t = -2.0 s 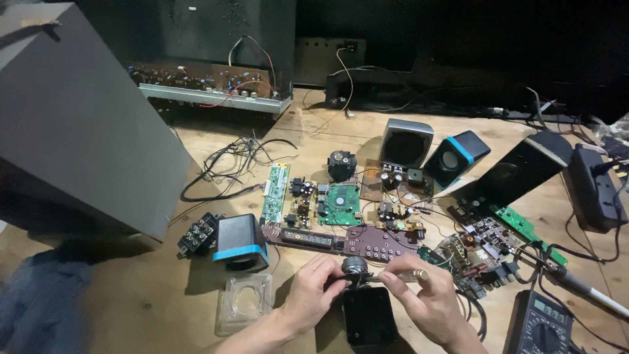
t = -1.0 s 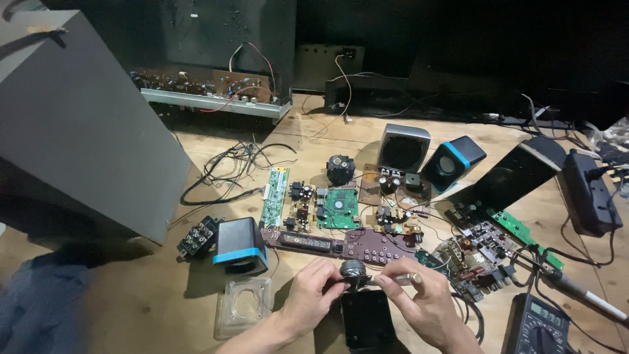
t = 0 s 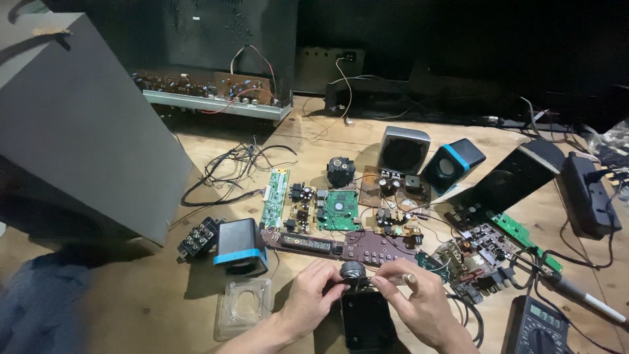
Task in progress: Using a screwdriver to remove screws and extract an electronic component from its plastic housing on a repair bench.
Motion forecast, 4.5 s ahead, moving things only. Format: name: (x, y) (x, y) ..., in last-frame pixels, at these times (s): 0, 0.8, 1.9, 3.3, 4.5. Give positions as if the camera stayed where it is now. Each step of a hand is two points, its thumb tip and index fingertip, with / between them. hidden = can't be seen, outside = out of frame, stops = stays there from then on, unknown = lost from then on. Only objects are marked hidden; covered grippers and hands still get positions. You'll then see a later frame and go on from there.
clear-handled screwdriver: (395, 280) (392, 280) hidden (401, 294) (399, 300)
right hand: (376, 279)/(377, 280) (376, 280)/(377, 280) (417, 251)/(416, 269) (384, 294)/(382, 293) (385, 306)/(374, 299)

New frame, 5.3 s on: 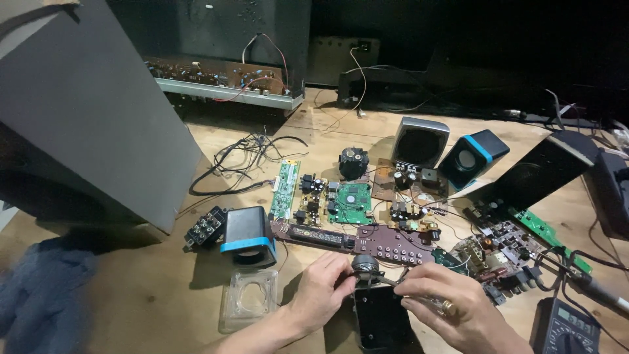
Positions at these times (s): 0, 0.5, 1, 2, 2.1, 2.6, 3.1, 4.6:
clear-handled screwdriver: (421, 296) (421, 298) (415, 299) (418, 297) (420, 297) (431, 291) (429, 288) (426, 276)
right hand: (403, 303)/(394, 295) (404, 305)/(395, 297) (400, 308)/(391, 296) (402, 306)/(395, 299) (406, 304)/(397, 297) (416, 293)/(408, 287) (411, 294)/(405, 287) (412, 277)/(405, 272)

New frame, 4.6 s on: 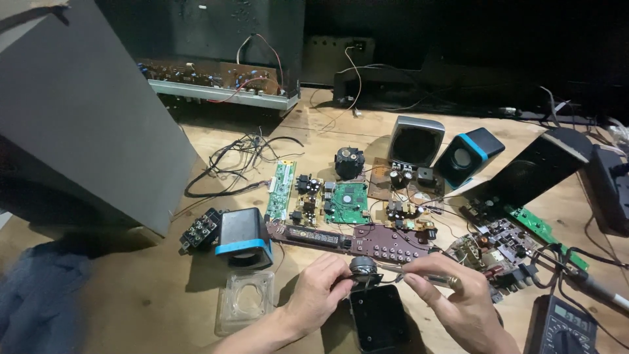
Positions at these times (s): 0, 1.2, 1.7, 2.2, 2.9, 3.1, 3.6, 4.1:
clear-handled screwdriver: (423, 276) (418, 278) (421, 274) (423, 268) (431, 260) (432, 260) (428, 261) (427, 262)
right hand: (409, 277)/(402, 272) (404, 284)/(396, 271) (409, 276)/(403, 270) (416, 268)/(409, 264) (424, 259)/(418, 260) stops

